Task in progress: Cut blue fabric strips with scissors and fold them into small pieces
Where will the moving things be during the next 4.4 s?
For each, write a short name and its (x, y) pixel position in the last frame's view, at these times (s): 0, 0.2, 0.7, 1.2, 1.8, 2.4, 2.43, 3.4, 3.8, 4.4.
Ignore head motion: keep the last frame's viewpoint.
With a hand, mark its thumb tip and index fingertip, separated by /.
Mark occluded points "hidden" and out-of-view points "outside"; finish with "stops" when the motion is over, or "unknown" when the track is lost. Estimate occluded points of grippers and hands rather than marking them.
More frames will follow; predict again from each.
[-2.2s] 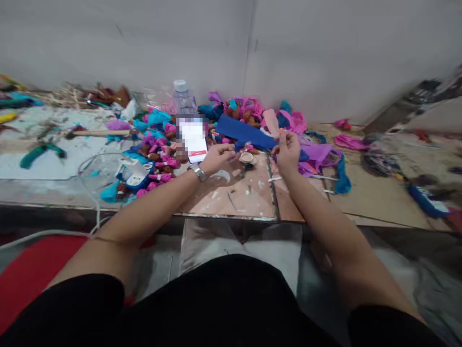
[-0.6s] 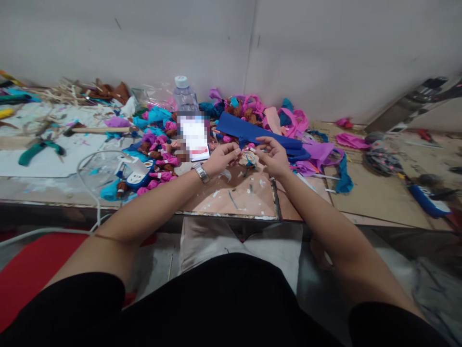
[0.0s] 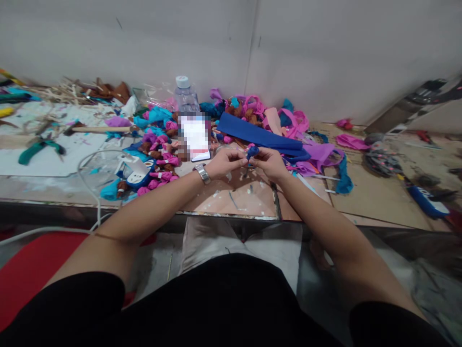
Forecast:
left hand: (251, 162)/(245, 165) (251, 159)/(245, 163) (245, 156)/(237, 159) (248, 162)/(242, 167) (245, 153)/(239, 158) (250, 163)/(241, 167) (249, 163)/(242, 167) (249, 157)/(241, 169) stops
right hand: (248, 163)/(249, 154) (249, 161)/(257, 154) (253, 154)/(261, 152) (249, 162)/(248, 157) (249, 161)/(250, 158) (246, 163)/(247, 159) (246, 163)/(247, 160) (244, 162)/(247, 161) (243, 164)/(245, 157) (243, 164)/(248, 161)

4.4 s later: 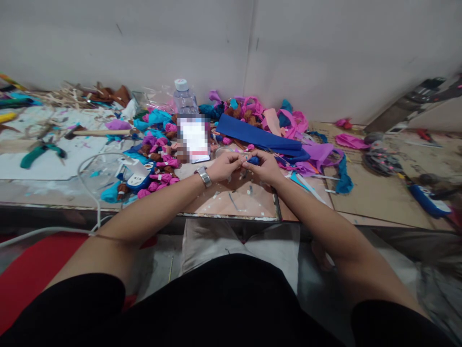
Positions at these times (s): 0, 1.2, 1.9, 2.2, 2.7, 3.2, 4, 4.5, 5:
small blue fabric-wrapped piece: (253, 160) (251, 153) (252, 153) (252, 154) (250, 150) (252, 154) (248, 150) stops
right hand: (242, 165)/(247, 162) (247, 160)/(246, 158) (246, 160)/(246, 160) (245, 161)/(246, 160) (247, 158)/(251, 159) (246, 161)/(244, 152) (248, 158)/(250, 160) (248, 158)/(251, 160) (252, 159)/(256, 160)

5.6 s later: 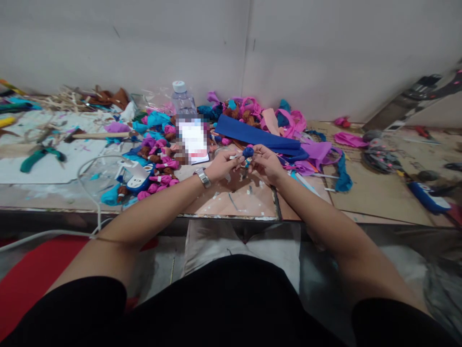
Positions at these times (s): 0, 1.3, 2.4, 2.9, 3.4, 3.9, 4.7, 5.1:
left hand: (247, 158)/(241, 166) (248, 161)/(241, 168) (248, 165)/(242, 172) (249, 167)/(243, 172) (245, 166)/(241, 171) (247, 159)/(244, 168) (251, 166)/(243, 163) (250, 168)/(243, 164)
right hand: (251, 158)/(254, 153) (246, 164)/(246, 151) (243, 168)/(244, 162) (244, 162)/(246, 161) (244, 160)/(245, 162) (246, 160)/(245, 162) stops

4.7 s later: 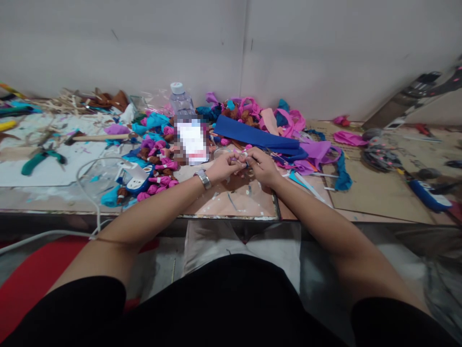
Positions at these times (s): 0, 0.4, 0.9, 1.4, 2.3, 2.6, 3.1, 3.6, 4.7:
small blue fabric-wrapped piece: (248, 161) (248, 161) (247, 159) (247, 151) (244, 149) (244, 150) (247, 156) stops
left hand: (250, 166)/(242, 163) (249, 168)/(242, 164) (249, 165)/(246, 166) (244, 155)/(242, 155) (242, 153)/(238, 151) (241, 153)/(239, 153) (243, 162)/(243, 161) stops
right hand: (247, 158)/(245, 163) (246, 159)/(244, 165) (247, 158)/(244, 161) (254, 151)/(249, 151) (245, 159)/(244, 158) (248, 162)/(240, 160) (244, 167)/(239, 165) (245, 160)/(242, 159) (244, 160)/(244, 157)

